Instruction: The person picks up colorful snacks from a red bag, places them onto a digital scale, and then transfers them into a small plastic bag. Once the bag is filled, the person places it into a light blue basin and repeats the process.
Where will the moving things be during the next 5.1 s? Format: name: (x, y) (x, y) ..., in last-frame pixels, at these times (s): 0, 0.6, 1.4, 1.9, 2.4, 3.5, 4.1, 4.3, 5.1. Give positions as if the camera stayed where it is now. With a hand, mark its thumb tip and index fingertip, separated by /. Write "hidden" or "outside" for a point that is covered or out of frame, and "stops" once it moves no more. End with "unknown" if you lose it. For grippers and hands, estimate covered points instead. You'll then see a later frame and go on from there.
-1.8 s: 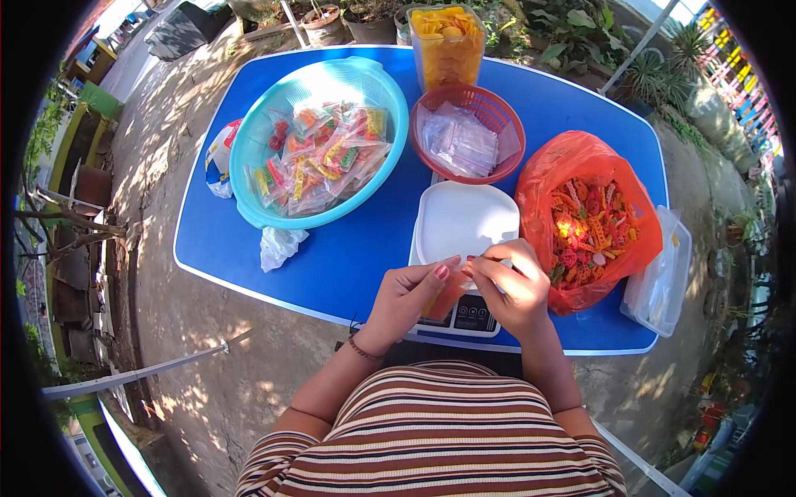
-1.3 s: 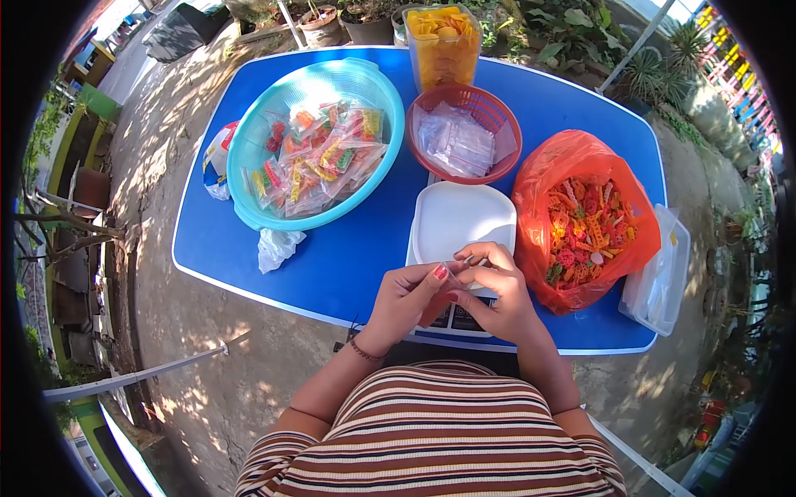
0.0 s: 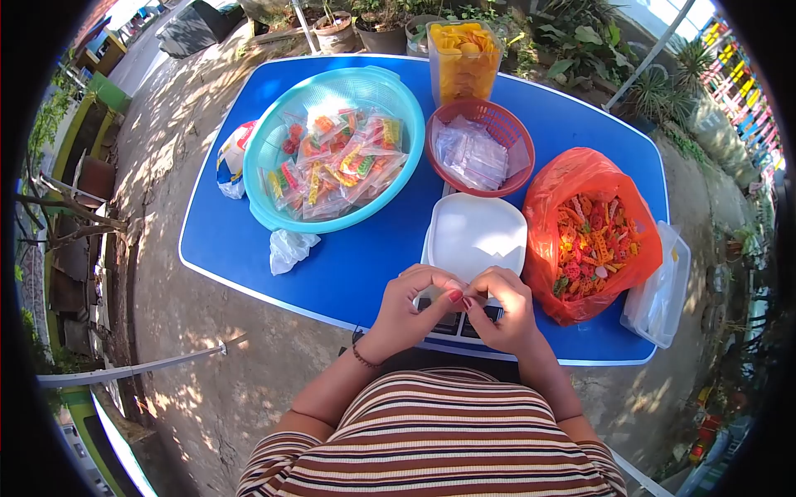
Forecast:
small clear bag of orange snacks: (450, 296) (401, 269) (341, 190) stops
left hand: (456, 295)/(459, 290) (383, 264)/(384, 261) (361, 244)/(342, 208) (507, 297)/(529, 265) (547, 308)/(564, 284) (578, 261)/(596, 248) (579, 224)/(583, 220) (597, 224)/(598, 219) (598, 238)/(599, 229)
right hand: (470, 302)/(474, 298) (418, 272)/(420, 269) (404, 257)/(390, 231) (551, 279)/(554, 257) (572, 298)/(586, 269) (600, 260)/(599, 242) (624, 242)/(626, 230) (615, 239)/(616, 228) (607, 203)/(622, 191)

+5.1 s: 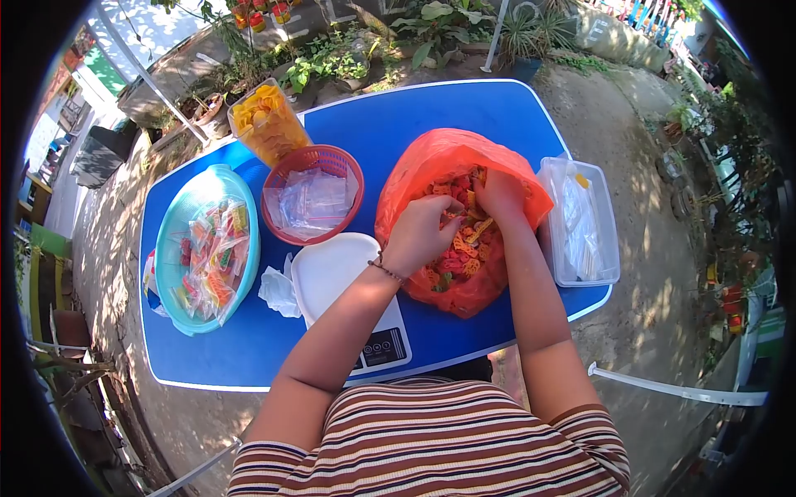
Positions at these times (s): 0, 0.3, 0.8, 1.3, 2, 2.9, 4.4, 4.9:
yellow lattice snack stick: hidden hidden (460, 220) (374, 252) (334, 295) (313, 283) stops
white lattice snack stick: hidden hidden (461, 197) (384, 246) (330, 283) (337, 281) stops
red lattice snack stick: hidden hidden hidden (417, 228) (348, 272) (332, 279) stops
red lattice snack stick: hidden hidden hidden hidden (351, 284) (334, 304) stops
left hand: (460, 219)/(459, 209) (455, 220)/(456, 208) (456, 222)/(457, 208) (371, 269)/(368, 251) (338, 309)/(331, 289) (325, 301)/(318, 285) (378, 292)/(372, 269) (293, 297)/(286, 280)
right hand: (474, 172)/(486, 152) (484, 170)/(492, 156) (472, 188)/(466, 193) (400, 230)/(400, 237) (342, 285)/(339, 263) (358, 273)/(342, 247) (411, 271)/(403, 263) (316, 251)/(299, 239)

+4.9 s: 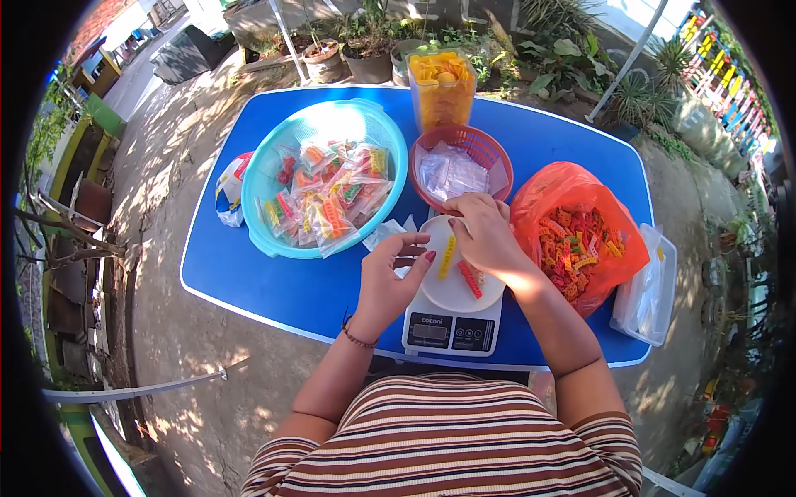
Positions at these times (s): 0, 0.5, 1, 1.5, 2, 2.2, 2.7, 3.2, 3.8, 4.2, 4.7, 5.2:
small clear zip bag: hidden (435, 250) (424, 264) (434, 271) (440, 274) (441, 277) (435, 285) (440, 285) (444, 291) (476, 251) (461, 280) (463, 280)
left hand: (431, 257)/(425, 238) (415, 242)/(423, 214) (428, 256)/(434, 251) (429, 256)/(439, 255) (434, 262)/(443, 255) (434, 262)/(441, 254) (447, 281)/(445, 270) (453, 285)/(453, 267) (462, 294)/(438, 233) (456, 282)/(460, 274) (462, 290)/(459, 286) (466, 303)/(456, 279)
right hand: (460, 223)/(448, 205) (462, 244)/(455, 230) (488, 266)/(481, 250) (493, 271)/(487, 257) (483, 270)/(489, 254) (482, 269)/(488, 259) (493, 263)/(492, 251) (502, 263)/(503, 251) (472, 294)/(469, 284) (468, 294)/(470, 283) (462, 299)/(467, 283) (486, 279)/(484, 272)

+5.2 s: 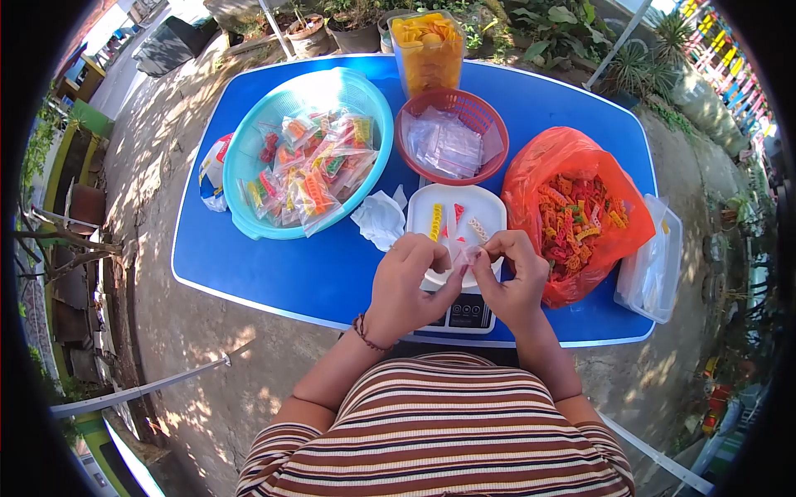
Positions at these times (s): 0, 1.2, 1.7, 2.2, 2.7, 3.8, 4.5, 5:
small clear zip bag: (456, 255) (434, 276) (433, 273) (442, 287) stops
white lattice snack stick: (479, 231) (479, 231) (479, 231) (479, 231) (479, 231) (465, 256) (470, 255) (443, 278)
red lattice snack stick: hidden (461, 249) (456, 255) (463, 270) (439, 299) (444, 302) (445, 298) (443, 293)
left hand: (461, 280)/(448, 254) (454, 281)/(438, 262) (454, 278)/(434, 256) (443, 266)/(456, 261) (446, 265)/(458, 261) (453, 276)/(455, 261) (444, 263)/(456, 258) (443, 262)/(454, 259)
right hand: (482, 253)/(480, 246) (465, 258)/(471, 244) (469, 256)/(472, 236) (470, 265)/(472, 253) (461, 284)/(463, 274) (481, 253)/(482, 236) (488, 250)/(491, 243) (466, 275)/(464, 267)

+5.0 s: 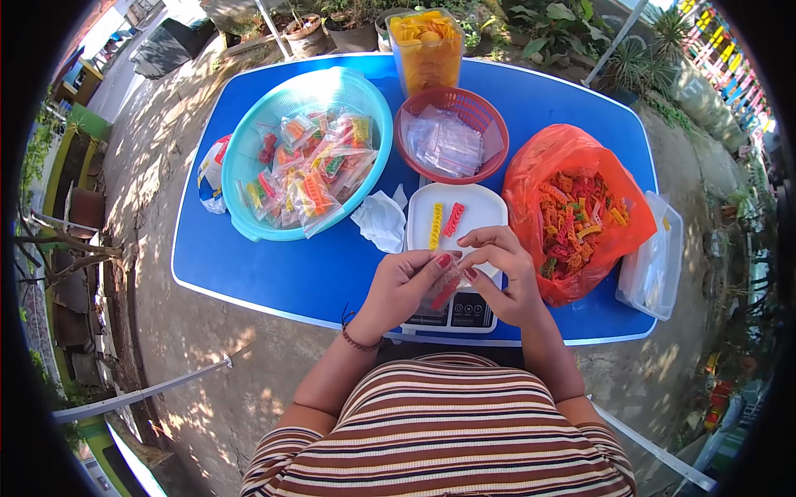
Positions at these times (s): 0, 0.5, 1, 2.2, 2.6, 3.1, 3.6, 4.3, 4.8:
small clear zip bag: (440, 285) (429, 273) (425, 273) (435, 282) (427, 266) (427, 273) (433, 277) (438, 279) (445, 280)
yellow lattice snack stick: (435, 225) (435, 225) (435, 225) (435, 225) (435, 225) (459, 215) (465, 231) (444, 262) (450, 266)
white lattice snack stick: (445, 278) (430, 282) (421, 283) hidden (432, 273) (428, 279) (433, 286) (437, 292) hidden
red lattice snack stick: (454, 220) (452, 222) (467, 239) (439, 270) (419, 280) (417, 282) (419, 291) (426, 289) hidden
red lattice snack stick: (445, 293) (440, 283) (433, 284) (444, 292) (442, 272) (438, 279) (445, 284) (448, 295) (445, 295)
left hand: (444, 262)/(456, 258) (421, 240)/(438, 237) (426, 251)/(432, 240) (440, 266)/(446, 254) (417, 242)/(431, 233) (427, 253)/(430, 234) (439, 259)/(444, 239) (433, 247)/(448, 239) (441, 258)/(448, 253)
right hand: (468, 274)/(466, 266) (471, 232)/(459, 210) (483, 240)/(476, 224) (456, 264)/(448, 258) (459, 233)/(449, 197) (472, 209)/(474, 194) (484, 225)/(486, 207) (456, 266)/(459, 258) (468, 255)/(472, 249)

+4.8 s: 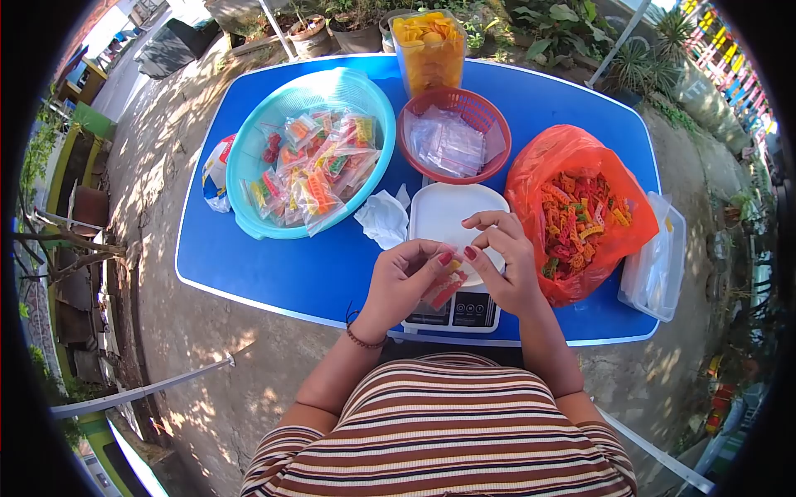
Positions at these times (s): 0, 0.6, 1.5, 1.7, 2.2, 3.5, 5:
small clear zip bag: (446, 278) (451, 265) (420, 252) (404, 242) (335, 194) hidden hidden
yellow lattice snack stick: (451, 265) (445, 265) (411, 242) (393, 231) (322, 191) hidden hidden
red lattice snack stick: hidden hidden (431, 255) (415, 246) (334, 210) hidden hidden
red lattice snack stick: (446, 293) (437, 286) (424, 275) (413, 266) (348, 204) hidden hidden
left hand: (442, 257)/(450, 252) (441, 255)/(443, 253) (405, 258)/(401, 232) (387, 253)/(378, 224) (326, 235)/(316, 216) (551, 277)/(562, 265) (573, 219)/(580, 201)
right hand: (470, 254)/(473, 248) (468, 272)/(473, 266) (441, 239)/(447, 231) (413, 259)/(435, 235) (349, 221)/(356, 210) (600, 246)/(599, 231) (589, 219)/(588, 206)

